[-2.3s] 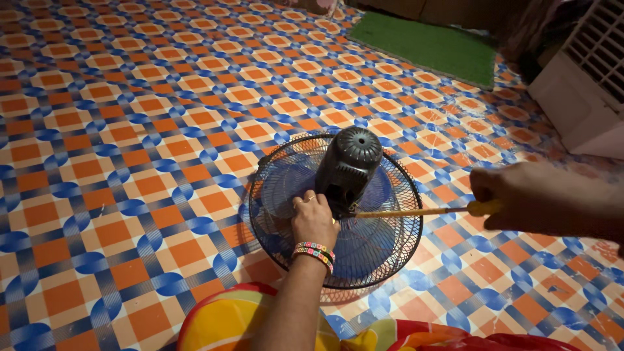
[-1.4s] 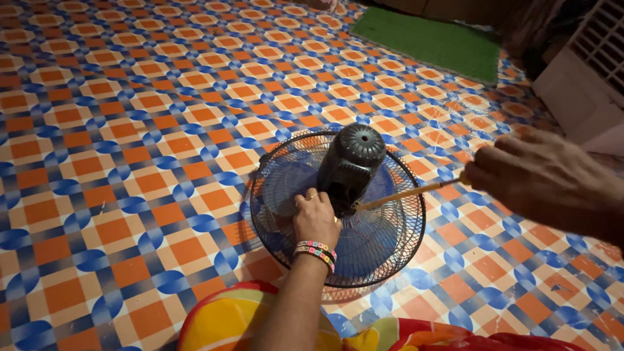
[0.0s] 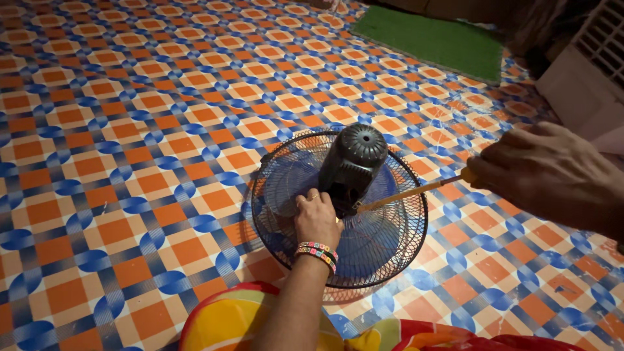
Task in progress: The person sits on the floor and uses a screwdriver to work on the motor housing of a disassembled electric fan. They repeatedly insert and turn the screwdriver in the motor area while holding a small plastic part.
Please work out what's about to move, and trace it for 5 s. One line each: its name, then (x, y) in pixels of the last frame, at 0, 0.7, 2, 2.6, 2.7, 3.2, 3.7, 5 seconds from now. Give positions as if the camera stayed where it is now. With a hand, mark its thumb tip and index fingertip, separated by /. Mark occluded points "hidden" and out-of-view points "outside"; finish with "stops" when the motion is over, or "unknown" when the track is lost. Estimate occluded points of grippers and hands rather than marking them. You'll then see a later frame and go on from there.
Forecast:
long yellow-handled screwdriver: (427, 187) (426, 191) (443, 225) (453, 231) (449, 228) (440, 217) (436, 216) (433, 216)
small cream plastic part with wires: (338, 221) (338, 221) (338, 204) (313, 210) stops
left hand: (338, 223)/(320, 201) (339, 222)/(320, 201) (335, 213)/(326, 196) (325, 226)/(307, 201) stops
right hand: (496, 188)/(476, 170) (493, 194)/(473, 176) (503, 244)/(500, 229) (518, 253)/(501, 232) (518, 250)/(497, 230) (497, 237)/(476, 213) (491, 233)/(473, 213) (476, 238)/(471, 216)

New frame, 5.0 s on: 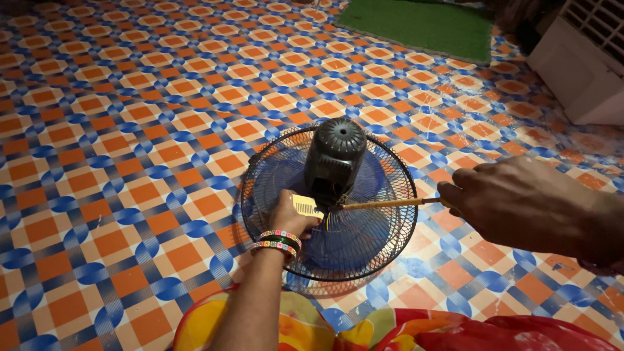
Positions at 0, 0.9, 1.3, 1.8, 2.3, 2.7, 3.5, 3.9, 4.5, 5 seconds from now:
long yellow-handled screwdriver: (413, 202) (418, 206) (418, 206) (409, 193) (408, 187) (406, 176) (414, 192) (418, 204) (414, 204) (409, 214)
right hand: (456, 220)/(452, 198) (467, 215)/(460, 202) (461, 210)/(464, 201) (459, 194)/(439, 181) (447, 180)/(451, 170) (460, 166)/(436, 152) (465, 187)/(456, 178) (455, 207)/(473, 210) (450, 214)/(477, 216) (451, 234)/(467, 223)

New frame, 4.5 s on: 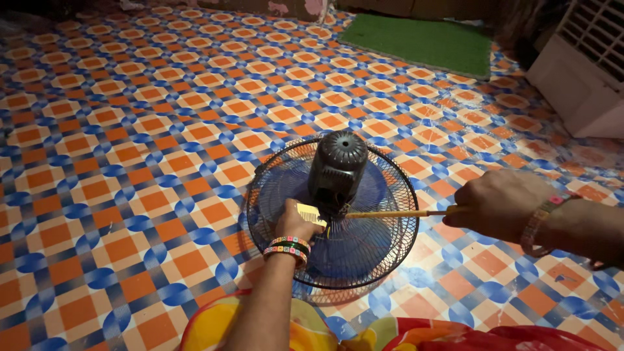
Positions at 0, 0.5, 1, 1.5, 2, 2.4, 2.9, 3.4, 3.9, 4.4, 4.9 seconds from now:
long yellow-handled screwdriver: (416, 214) (412, 223) (416, 213) (414, 214) (410, 204) (393, 187) (403, 187) (392, 195) (405, 187) (410, 194) (414, 194)
small cream plastic part with wires: (310, 214) (310, 215) (310, 215) (312, 215) (312, 214) (310, 213) (313, 215) (322, 219) stops
left hand: (322, 228)/(300, 205) (322, 230)/(302, 205) (323, 230)/(304, 204) (324, 230)/(304, 205) (324, 229)/(301, 204) (323, 228)/(303, 205) (326, 229)/(298, 205) (320, 233)/(318, 180) (318, 232)/(315, 180) (315, 227)/(311, 201) (309, 215)/(310, 205)
right hand: (451, 223)/(478, 225) (452, 243)/(469, 232) (446, 219)/(475, 231) (456, 226)/(462, 217) (436, 206)/(461, 209) (432, 174)/(413, 164) (421, 178)/(452, 172) (427, 189)/(416, 175) (432, 174)/(458, 167) (452, 191)/(441, 183) (451, 187)/(470, 188)

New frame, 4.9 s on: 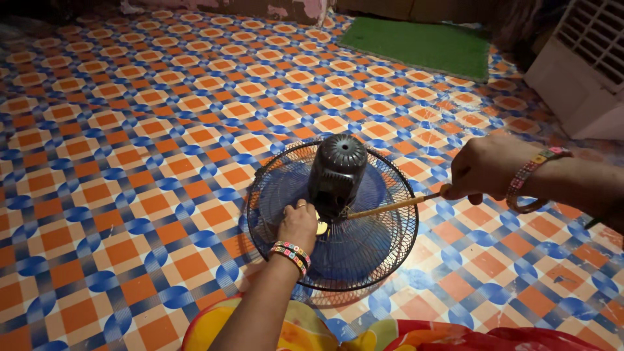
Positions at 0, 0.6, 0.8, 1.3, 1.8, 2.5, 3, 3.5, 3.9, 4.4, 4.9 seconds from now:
right hand: (445, 196)/(465, 196) (458, 220)/(452, 209) (457, 218)/(455, 209) (456, 219)/(451, 211) (457, 217)/(458, 206) (454, 211)/(456, 196) (452, 210)/(454, 197) (457, 213)/(457, 198) (444, 212)/(438, 197) (442, 210)/(444, 198) (447, 195)/(456, 185)

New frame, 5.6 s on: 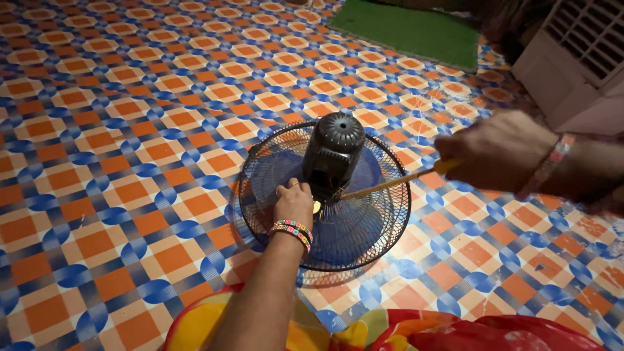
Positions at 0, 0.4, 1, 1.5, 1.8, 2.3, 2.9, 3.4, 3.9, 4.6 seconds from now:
long yellow-handled screwdriver: (407, 178) (393, 183) (391, 180) (393, 179) (398, 172) (396, 184) (393, 182) (396, 181) (401, 181) (393, 176)
right hand: (451, 174)/(456, 162) (422, 186)/(421, 176) (423, 176)/(422, 166) (432, 173)/(428, 165) (430, 163)/(428, 154) (437, 189)/(437, 181) (435, 179)/(425, 175) (444, 178)/(436, 173) (440, 173)/(436, 162) (432, 171)/(422, 159)

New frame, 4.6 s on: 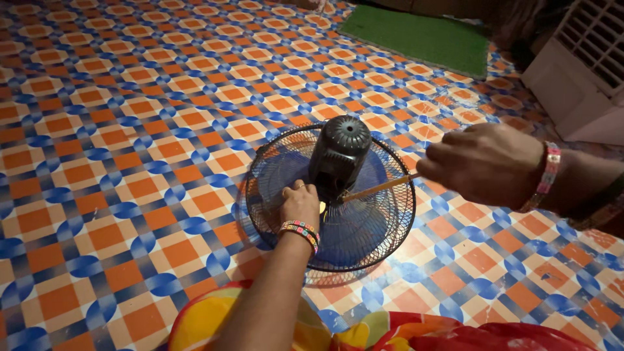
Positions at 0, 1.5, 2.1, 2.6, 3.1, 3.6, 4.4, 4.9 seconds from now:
right hand: (438, 178)/(428, 165) (437, 175)/(423, 159) (444, 175)/(439, 163) (439, 185)/(425, 174) (445, 172)/(449, 169) (447, 171)/(445, 167) (440, 173)/(422, 158) (439, 181)/(451, 174)

